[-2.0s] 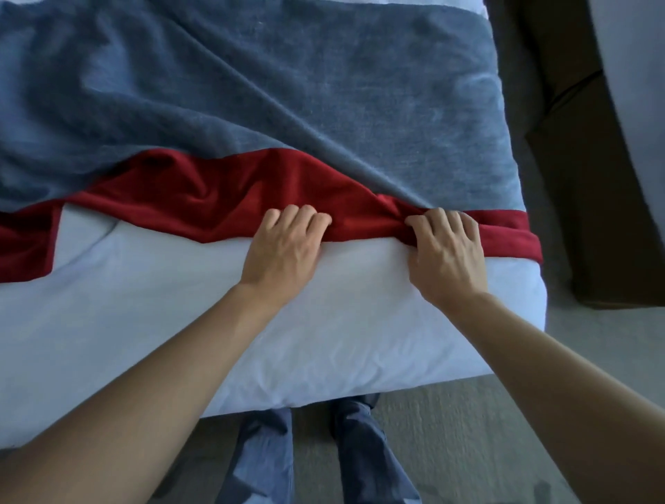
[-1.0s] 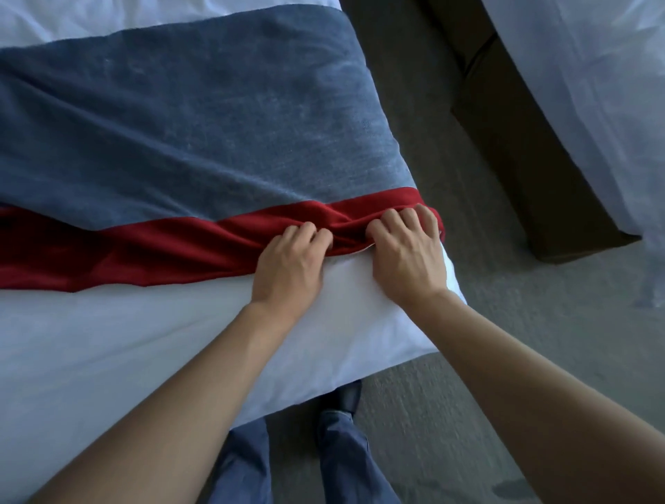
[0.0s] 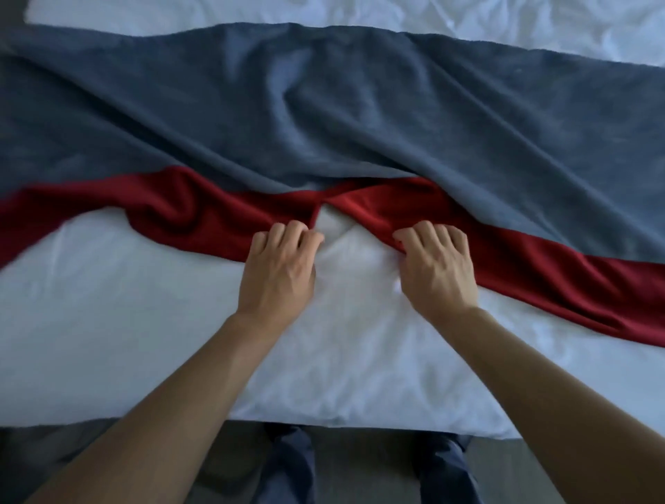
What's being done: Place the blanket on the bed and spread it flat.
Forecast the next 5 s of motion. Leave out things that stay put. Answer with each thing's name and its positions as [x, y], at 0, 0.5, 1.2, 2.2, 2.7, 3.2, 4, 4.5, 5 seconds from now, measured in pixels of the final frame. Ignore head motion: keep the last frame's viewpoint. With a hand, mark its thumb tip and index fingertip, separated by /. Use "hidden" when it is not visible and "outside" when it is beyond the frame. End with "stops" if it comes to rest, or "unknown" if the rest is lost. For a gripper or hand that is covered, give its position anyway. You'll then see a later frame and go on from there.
blue-gray blanket with red stripe: [343, 151] [303, 149] [272, 150] [140, 137] [35, 145] [4, 157] outside [175, 192] [286, 189]
left hand: [301, 261]/[310, 245] [237, 267]/[251, 262] [182, 262]/[192, 247] [31, 220]/[44, 222] outside outside outside [66, 321]/[82, 319] [203, 319]/[220, 311]
right hand: [414, 256]/[404, 239] [410, 268]/[404, 259] [242, 273]/[231, 251] [115, 221]/[121, 224] [12, 230]/[17, 236] outside outside [142, 317]/[134, 317] [313, 318]/[307, 307]

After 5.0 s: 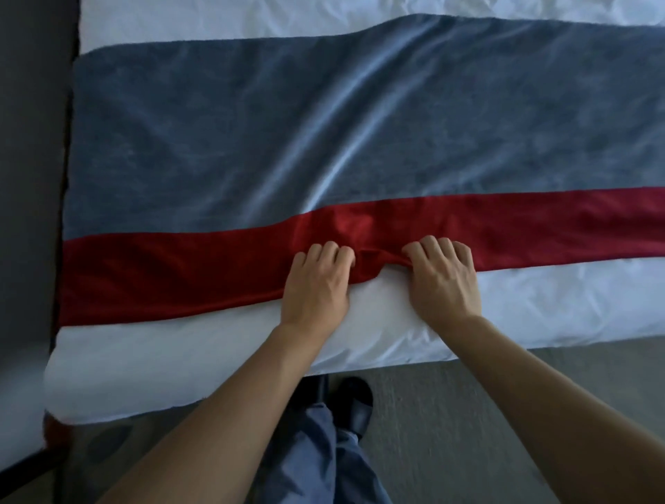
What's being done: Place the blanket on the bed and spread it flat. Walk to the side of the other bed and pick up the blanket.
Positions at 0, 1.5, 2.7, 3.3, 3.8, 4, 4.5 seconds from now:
blue-gray blanket with red stripe: [395, 151] [541, 154] [565, 152] [438, 141] [431, 148] [440, 146] [522, 55]
left hand: [331, 278]/[344, 269] [597, 256]/[608, 252] outside [469, 189]/[458, 148] [398, 168]/[386, 136] [404, 157]/[389, 134] outside
right hand: [422, 264]/[415, 256] [632, 259]/[628, 257] outside [469, 154]/[451, 139] [520, 157]/[527, 129] [521, 152]/[529, 130] outside

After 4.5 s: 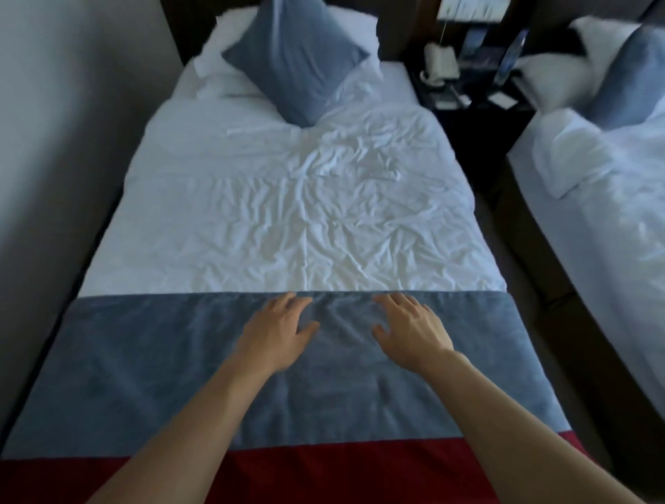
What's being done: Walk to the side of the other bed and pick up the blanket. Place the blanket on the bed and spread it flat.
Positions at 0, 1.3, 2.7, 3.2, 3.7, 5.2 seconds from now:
left hand: [314, 320]/[308, 294] outside outside outside outside outside
right hand: [375, 322]/[375, 295] outside outside outside outside outside

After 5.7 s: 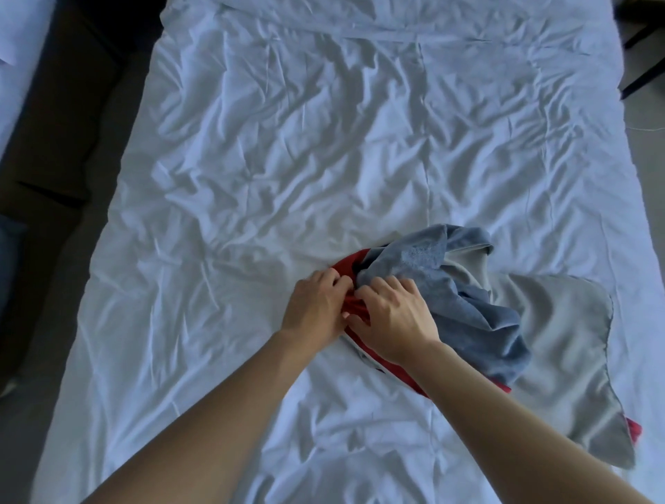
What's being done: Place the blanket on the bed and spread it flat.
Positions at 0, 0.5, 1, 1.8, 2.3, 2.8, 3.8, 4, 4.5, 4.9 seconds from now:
blue-gray blanket with red stripe: [462, 322] [455, 319] [476, 329] [404, 326] [431, 339] [438, 356] [433, 325] [428, 325] [362, 323] [335, 327]
left hand: [342, 307]/[344, 293] [313, 293]/[309, 288] [409, 275]/[386, 268] [306, 268]/[300, 260] [389, 307]/[371, 292] [392, 332]/[391, 303] [407, 231]/[395, 216] [358, 220]/[361, 221] [220, 268]/[217, 265] [237, 273]/[219, 289]
right hand: [353, 312]/[364, 305] [373, 300]/[370, 301] [393, 332]/[392, 335] [359, 259]/[362, 263] [411, 278]/[411, 275] [418, 306]/[424, 315] [456, 283]/[460, 295] [444, 262]/[443, 255] [313, 245]/[322, 254] [266, 257]/[258, 257]

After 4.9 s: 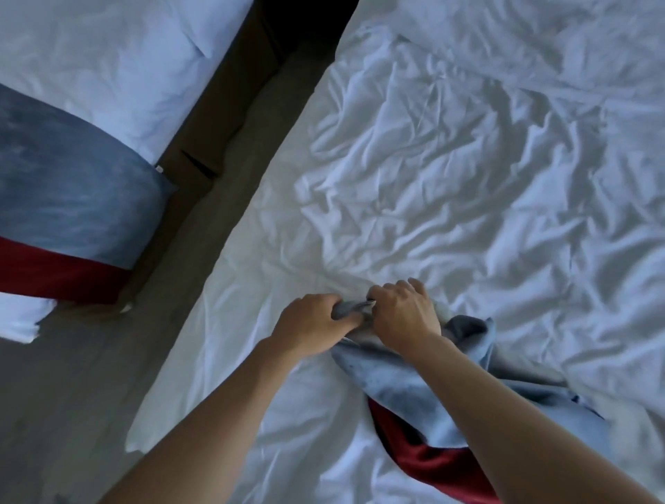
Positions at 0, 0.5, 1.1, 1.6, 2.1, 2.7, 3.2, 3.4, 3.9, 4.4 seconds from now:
blue-gray blanket with red stripe: [436, 405] [501, 416] [401, 354] [416, 366] [425, 358] [555, 398] outside outside [660, 486] [625, 496]
left hand: [356, 315]/[334, 323] [411, 304]/[401, 312] [305, 271]/[295, 275] [429, 293]/[425, 281] [548, 362]/[541, 354] outside outside outside outside outside
right hand: [382, 305]/[372, 299] [394, 326]/[380, 325] [415, 298]/[407, 292] [480, 333]/[471, 326] [640, 403]/[617, 388] outside outside outside outside outside

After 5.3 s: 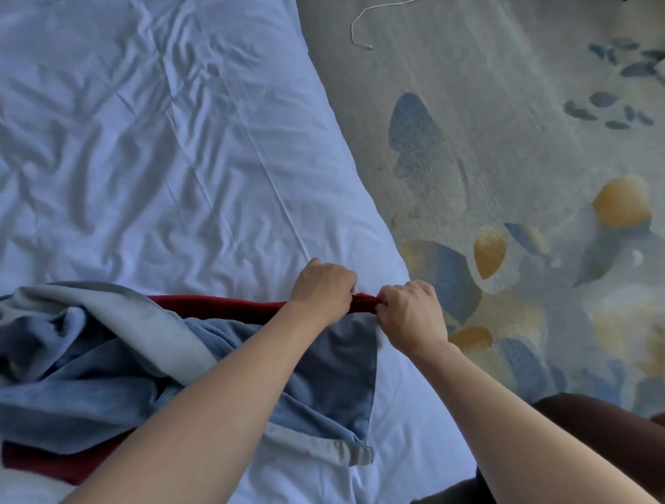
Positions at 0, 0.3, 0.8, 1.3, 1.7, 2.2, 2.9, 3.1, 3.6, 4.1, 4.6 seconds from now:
blue-gray blanket with red stripe: [161, 369] [149, 345] [139, 313] [164, 320] [204, 317] [226, 320] [265, 314] [274, 319] [216, 328] [198, 350] [172, 367]
left hand: [349, 283]/[347, 290] [326, 233]/[327, 239] [318, 196]/[313, 188] [332, 199]/[328, 189] [385, 256]/[392, 252] [389, 275]/[399, 270] [422, 308]/[423, 305] [423, 299]/[426, 297] [348, 301]/[353, 285] [248, 331]/[257, 306] [216, 375]/[221, 349]
right hand: [387, 300]/[386, 310] [368, 243]/[368, 250] [351, 203]/[357, 199] [381, 228]/[387, 227] [375, 287]/[391, 296] [390, 337]/[394, 343] [426, 347]/[431, 353] [446, 349]/[447, 354] [357, 342]/[368, 328] [333, 350]/[333, 349] [265, 389]/[255, 366]

